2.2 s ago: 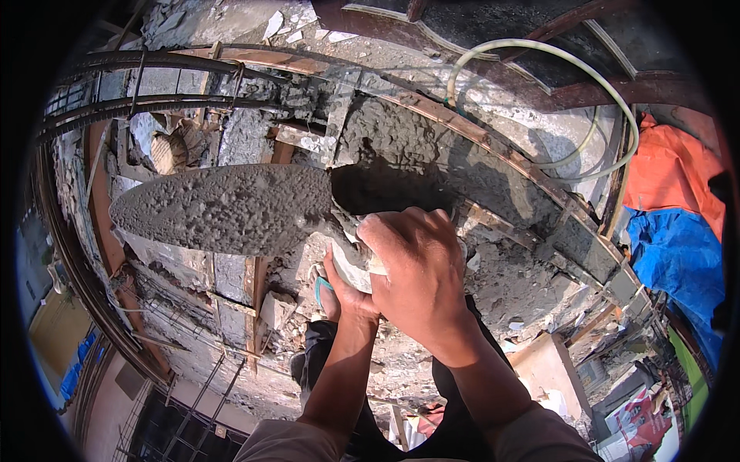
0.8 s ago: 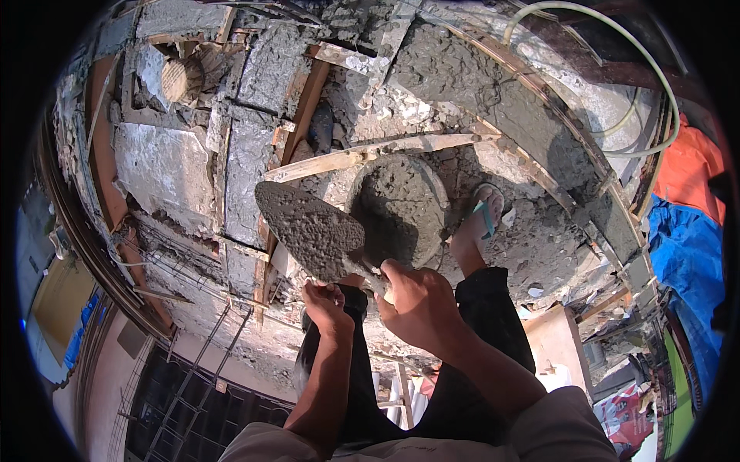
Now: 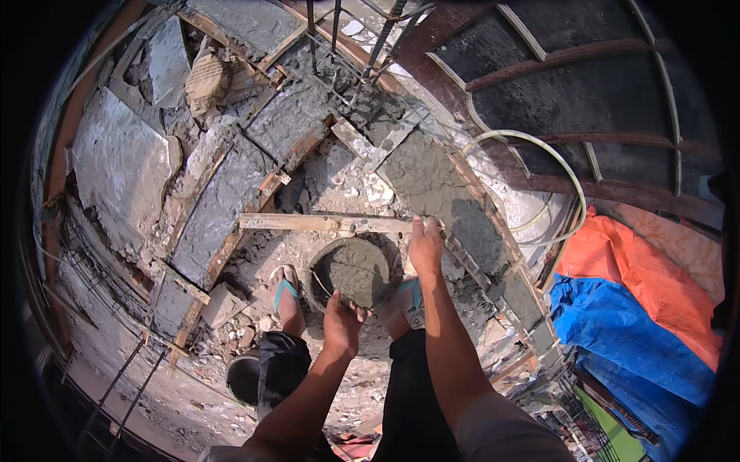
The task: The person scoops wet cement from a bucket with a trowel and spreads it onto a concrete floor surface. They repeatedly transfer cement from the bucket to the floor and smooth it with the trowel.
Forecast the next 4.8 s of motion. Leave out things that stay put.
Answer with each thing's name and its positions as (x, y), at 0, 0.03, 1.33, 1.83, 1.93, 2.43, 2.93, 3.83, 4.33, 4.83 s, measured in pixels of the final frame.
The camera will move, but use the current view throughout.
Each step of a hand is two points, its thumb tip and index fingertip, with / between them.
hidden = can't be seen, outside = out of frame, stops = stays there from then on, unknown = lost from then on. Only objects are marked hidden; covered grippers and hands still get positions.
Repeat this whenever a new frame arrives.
steel trowel with pale handle: (421, 199) (420, 194) (421, 188) (441, 211) (432, 189) (424, 177) (431, 179) (424, 183) (434, 240) (360, 262)
left hand: (334, 290)/(350, 304) (334, 289)/(350, 303) (345, 282)/(353, 294) (347, 281)/(353, 292) (348, 282)/(353, 293) (352, 280)/(358, 289) (349, 280)/(354, 291) (343, 276)/(349, 288) (321, 302)/(313, 304) (299, 282)/(308, 286)
right hand: (419, 218)/(430, 217) (417, 214)/(428, 214) (442, 223)/(446, 209) (451, 231)/(459, 224) (439, 213)/(448, 205) (428, 203)/(434, 198) (439, 205)/(446, 203) (427, 222)/(437, 215) (417, 275)/(425, 275) (349, 315)/(360, 307)

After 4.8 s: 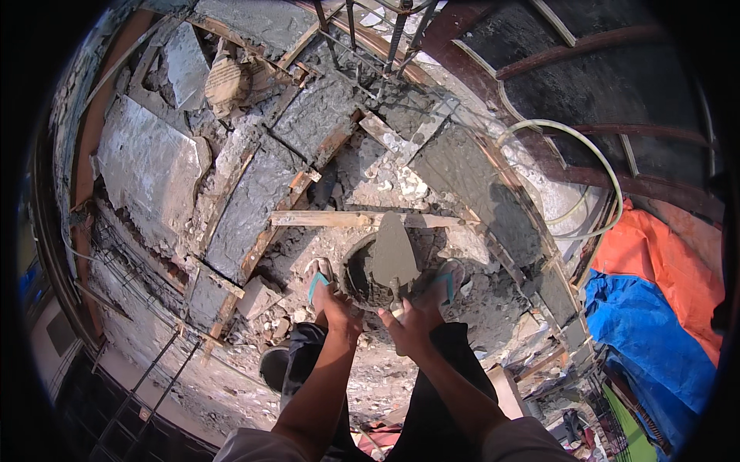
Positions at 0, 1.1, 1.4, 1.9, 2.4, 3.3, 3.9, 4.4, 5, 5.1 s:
steel trowel with pale handle: (394, 261) (423, 259) (401, 236) (399, 298) (396, 304) (444, 248) (426, 118) (409, 119) (423, 125) (433, 148)
whitish bucket of wet cement: (377, 271) (359, 277) (362, 280) (370, 311) (363, 307) (383, 265) (370, 272) stops
left hand: (333, 280)/(342, 283) (360, 301)/(344, 296) (360, 306)/(349, 295) (367, 312)/(370, 298) (367, 316)/(372, 300) (376, 300)/(376, 280) (376, 301)/(369, 287) (374, 298)/(366, 285) (371, 295)/(363, 285) (368, 294)/(361, 284)
right hand: (382, 314)/(393, 305) (440, 300)/(450, 288) (432, 260)/(432, 251) (423, 303)/(430, 298) (412, 315)/(418, 310) (481, 278)/(482, 270) (448, 156)/(458, 136) (440, 147)/(441, 133) (461, 178)/(456, 150) (479, 214)/(481, 182)

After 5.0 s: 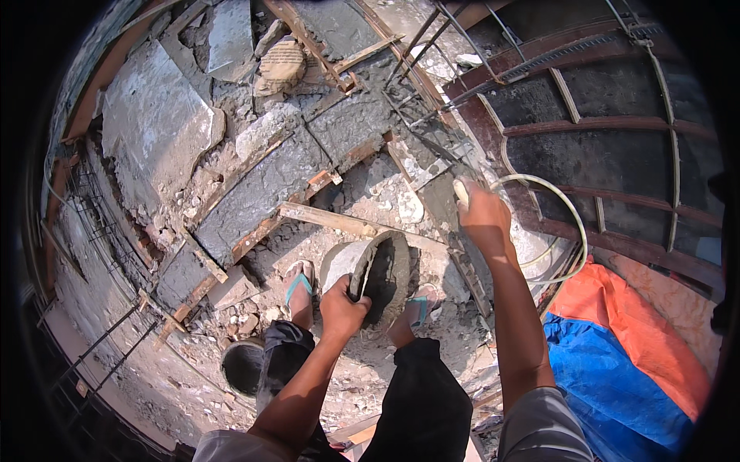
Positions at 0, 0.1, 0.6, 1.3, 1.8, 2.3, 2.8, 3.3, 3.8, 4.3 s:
steel trowel with pale handle: (445, 159) (450, 180) (394, 251) (366, 301) (414, 289) (457, 158) (481, 180) (460, 121) (443, 112) (484, 104)
whitish bucket of wet cement: (369, 276) (368, 276) (366, 273) (345, 289) (362, 269) (354, 269) stops
left hand: (365, 299)/(358, 289) (361, 299)/(355, 288) (352, 303)/(356, 290) (338, 304)/(337, 295) (350, 297)/(347, 285) (351, 294)/(345, 282) stops
right hand: (466, 209)/(466, 186) (478, 241)/(483, 215) (426, 263)/(421, 257) (385, 318)/(383, 305) (448, 321)/(449, 307) (478, 185)/(485, 182) (488, 223)/(495, 208) (480, 141)/(486, 130) (469, 138)/(473, 127) (500, 150)/(508, 136)

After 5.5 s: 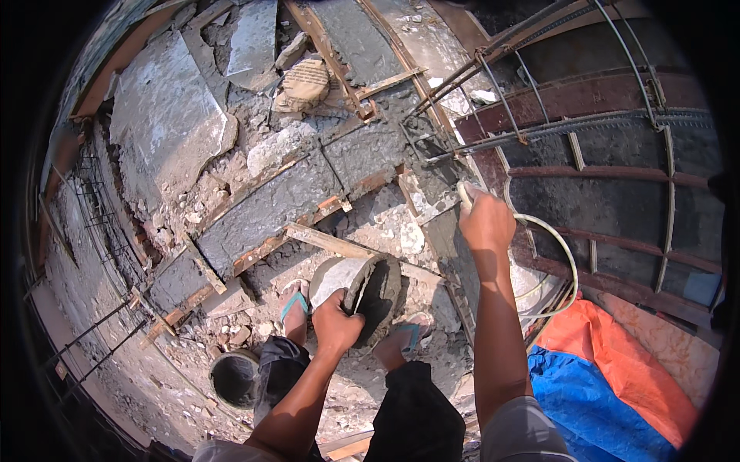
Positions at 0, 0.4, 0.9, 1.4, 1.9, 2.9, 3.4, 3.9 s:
steel trowel with pale handle: (451, 173) (442, 166) (421, 294) (391, 302) (388, 298) (423, 193) (391, 166) (392, 167)
whitish bucket of wet cement: (360, 296) (359, 295) (363, 300) (355, 312) (364, 311) (333, 287) stops
left hand: (357, 315)/(352, 301) (358, 315)/(350, 303) (352, 319)/(351, 305) (347, 323)/(349, 313) (351, 323)/(351, 314) (317, 304)/(314, 290) stops
right hand: (471, 210)/(473, 196) (465, 193)/(464, 189) (449, 331)/(449, 316) (415, 329)/(413, 321) (409, 319)/(410, 312) (443, 217)/(436, 218) (398, 200)/(395, 199) (387, 191)/(384, 193)

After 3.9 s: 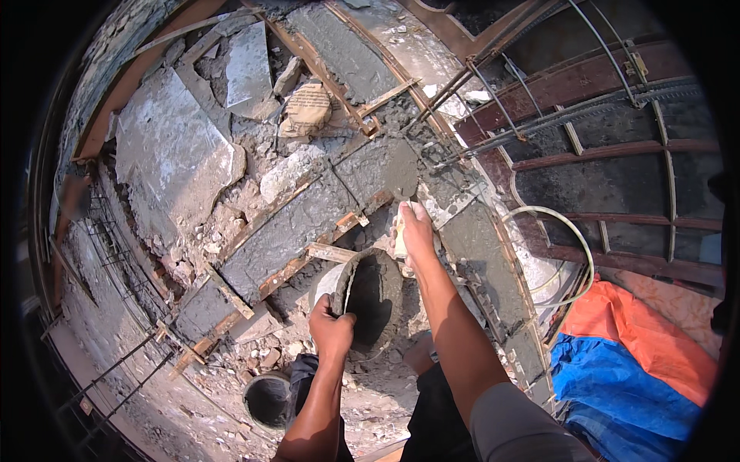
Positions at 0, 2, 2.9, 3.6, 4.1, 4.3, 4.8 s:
steel trowel with pale handle: (401, 178) (377, 136) (394, 267) (402, 280) (387, 160) (383, 144) (382, 119)
right hand: (399, 202)/(397, 204) (361, 145)/(365, 152) (414, 284)/(420, 276) (441, 304)/(440, 294) (398, 184)/(390, 192) (383, 155)/(377, 165) (377, 130)/(369, 139)

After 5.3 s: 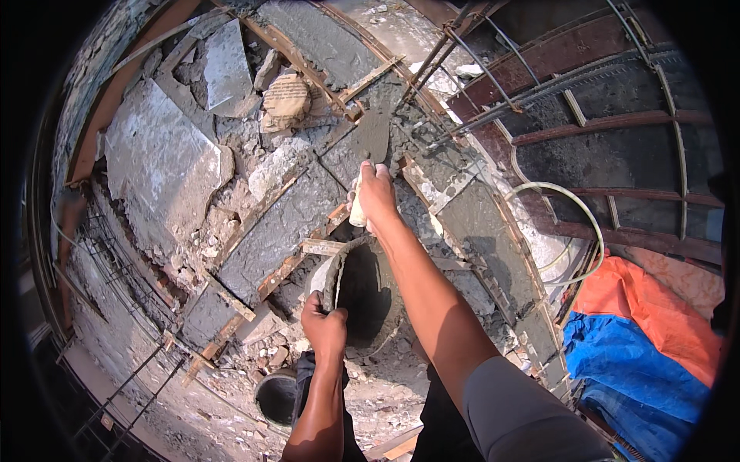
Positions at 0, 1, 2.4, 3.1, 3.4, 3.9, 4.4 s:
steel trowel with pale handle: (370, 144) (389, 269) (479, 214) (439, 146) (434, 145) (381, 162) (375, 170)
whitish bucket of wet cement: (354, 290) (364, 302) (376, 296) (374, 296) (373, 296) (368, 298) (366, 298)
left hand: (340, 311)/(336, 297) (350, 318)/(349, 300) (354, 316)/(351, 299) (356, 315)/(353, 301) (356, 316)/(352, 303) (357, 314)/(353, 299) (349, 312)/(346, 298)
right hand: (369, 162)/(366, 172) (413, 296)/(415, 288) (482, 264)/(491, 240) (453, 175)/(453, 158) (446, 175)/(448, 160) (386, 199)/(386, 205) (371, 198)/(370, 204)

